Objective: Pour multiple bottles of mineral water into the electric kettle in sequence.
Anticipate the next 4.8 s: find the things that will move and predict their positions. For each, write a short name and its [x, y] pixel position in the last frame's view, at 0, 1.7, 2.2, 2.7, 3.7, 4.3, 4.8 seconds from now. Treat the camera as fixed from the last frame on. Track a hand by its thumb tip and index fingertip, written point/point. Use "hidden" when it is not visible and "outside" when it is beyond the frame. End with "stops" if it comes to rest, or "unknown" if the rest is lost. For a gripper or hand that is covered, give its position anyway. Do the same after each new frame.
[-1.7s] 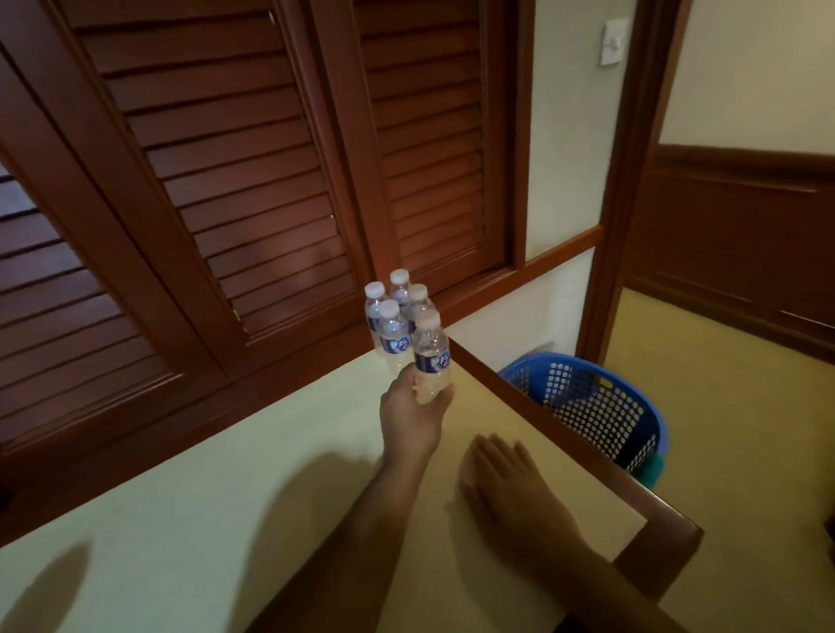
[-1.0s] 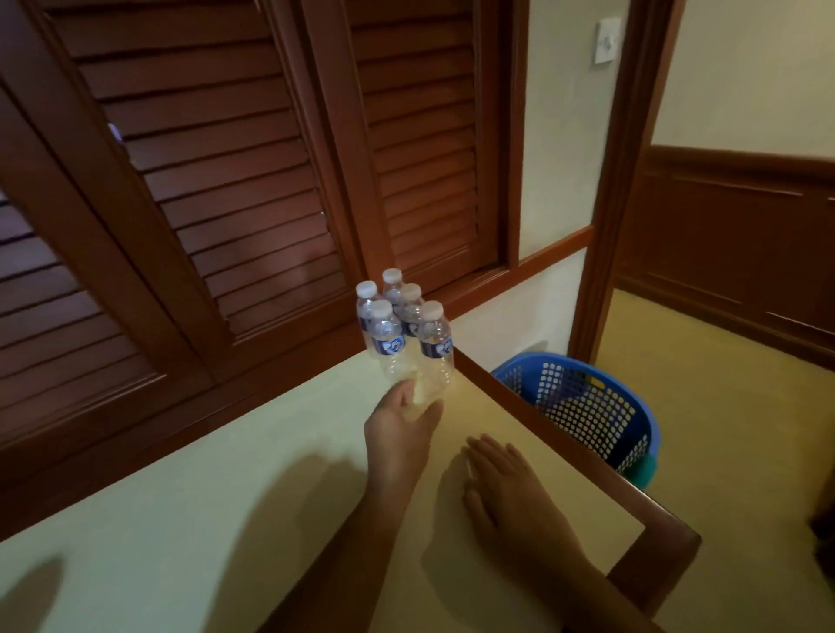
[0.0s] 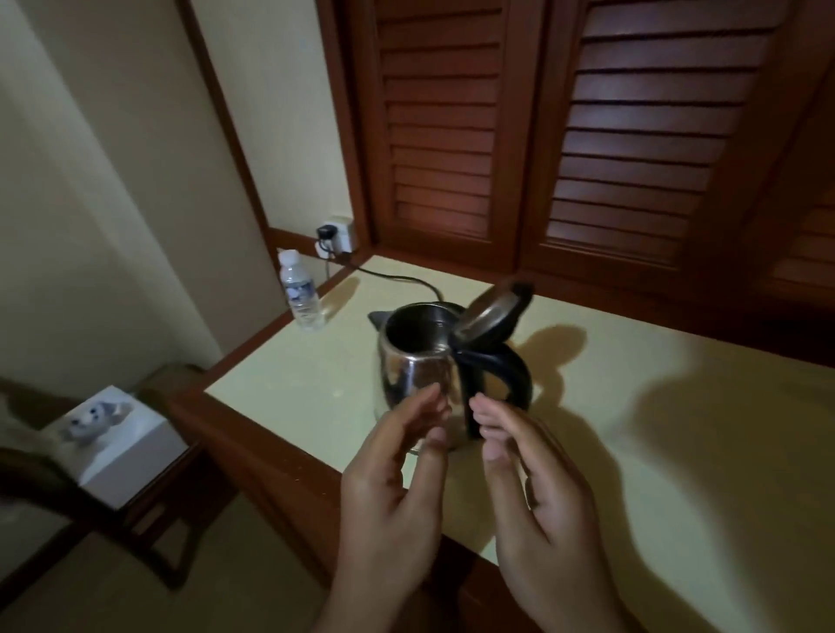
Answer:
small clear water bottle with blue label: [300, 290] [171, 293] [165, 349] [276, 437] [258, 360] [300, 304] [334, 302]
white bottle cap: [288, 256] [210, 233] [208, 281] [427, 476] hidden hidden hidden
left hand: [435, 434]/[436, 387] [229, 327]/[242, 303] [220, 377]/[297, 379] [324, 479]/[350, 433] [303, 388]/[322, 338] [339, 336]/[349, 299] [351, 319]/[366, 274]
right hand: [490, 448]/[474, 401] [204, 231]/[243, 254] [239, 298]/[225, 262] [439, 479]/[451, 468] [420, 467]/[511, 444] stops

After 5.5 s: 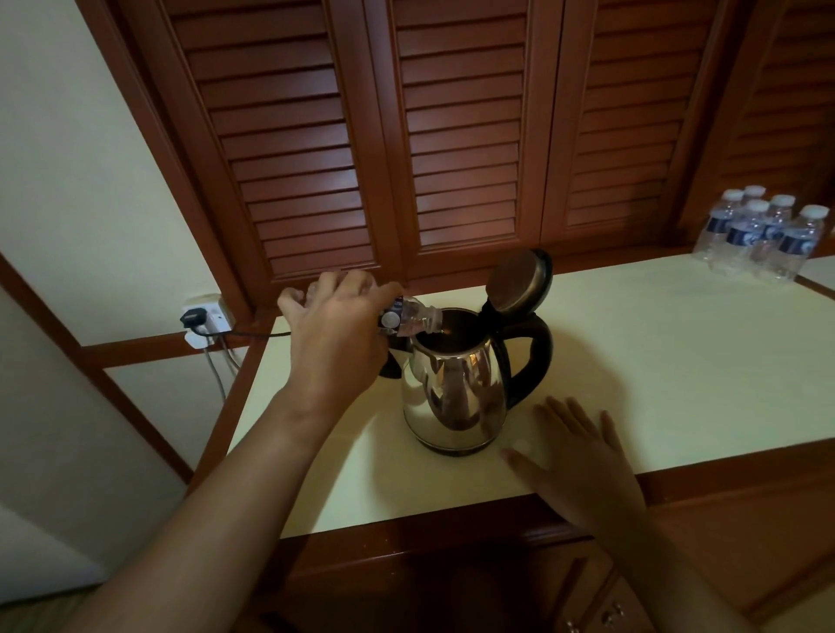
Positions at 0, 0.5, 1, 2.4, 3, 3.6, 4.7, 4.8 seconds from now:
small clear water bottle with blue label: [390, 318] [399, 298] [391, 325] [607, 387] [787, 295] [784, 271] [766, 254] [768, 251]
white bottle cap: hidden hidden hidden hidden outside [800, 230] [789, 216] [788, 217]
left hand: [370, 337]/[391, 287] [378, 315]/[408, 287] [379, 337]/[381, 297] [644, 403]/[629, 385] [783, 324]/[816, 279] [832, 290]/[800, 273] [795, 280]/[756, 268] [788, 287]/[752, 272]
right hand: [510, 448]/[534, 400] [515, 447]/[521, 429] [539, 411]/[514, 390] [632, 315]/[699, 361] outside/[816, 231] outside outside/[816, 310] outside/[823, 300]

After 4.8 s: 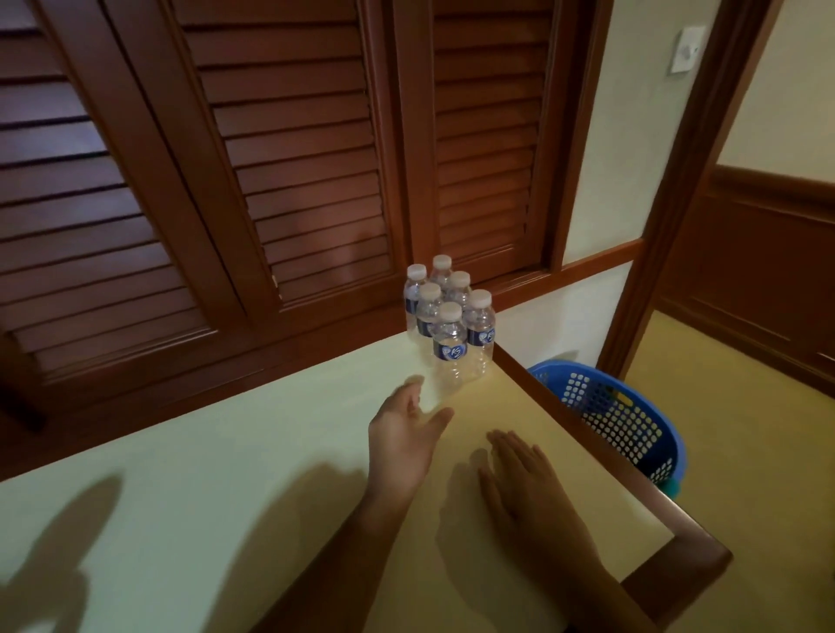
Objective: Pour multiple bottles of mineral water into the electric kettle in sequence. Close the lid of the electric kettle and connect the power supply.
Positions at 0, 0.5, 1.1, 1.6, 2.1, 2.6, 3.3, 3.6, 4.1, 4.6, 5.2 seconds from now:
left hand: [453, 409]/[426, 384] [180, 611]/[172, 567] unknown
right hand: [481, 467]/[485, 426] [242, 592]/[231, 545] outside outside outside outside outside outside outside outside outside

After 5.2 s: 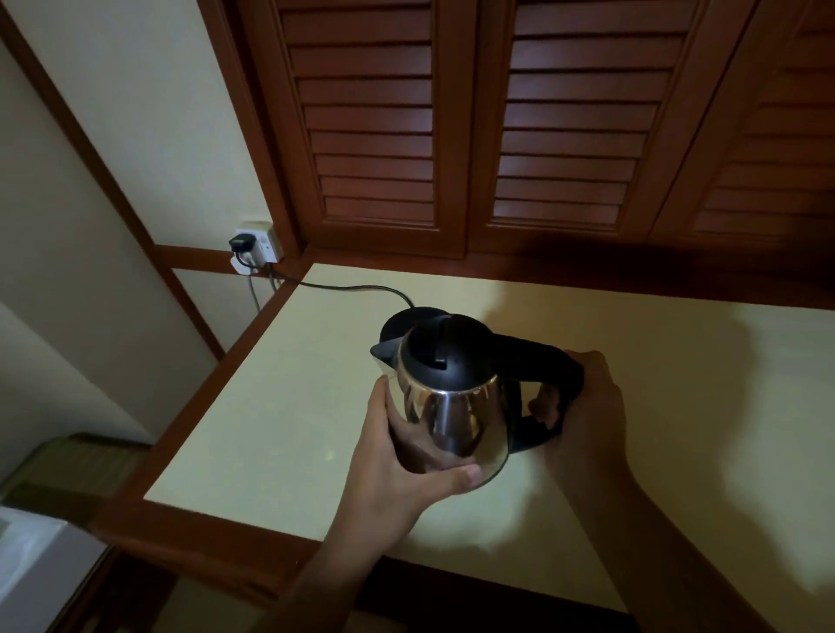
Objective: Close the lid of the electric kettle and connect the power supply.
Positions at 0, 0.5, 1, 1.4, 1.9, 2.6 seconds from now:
steel electric kettle with black lid and handle: [453, 402] [415, 297] stops
left hand: [481, 480]/[422, 373] [428, 357]/[394, 272] [424, 338]/[399, 275] [430, 336]/[394, 261] [423, 337]/[396, 274] [416, 348]/[391, 315]
right hand: [570, 361]/[558, 405] [522, 261]/[506, 285] [515, 263]/[501, 281] [514, 256]/[499, 274] [515, 267]/[495, 287] [492, 236]/[483, 254]

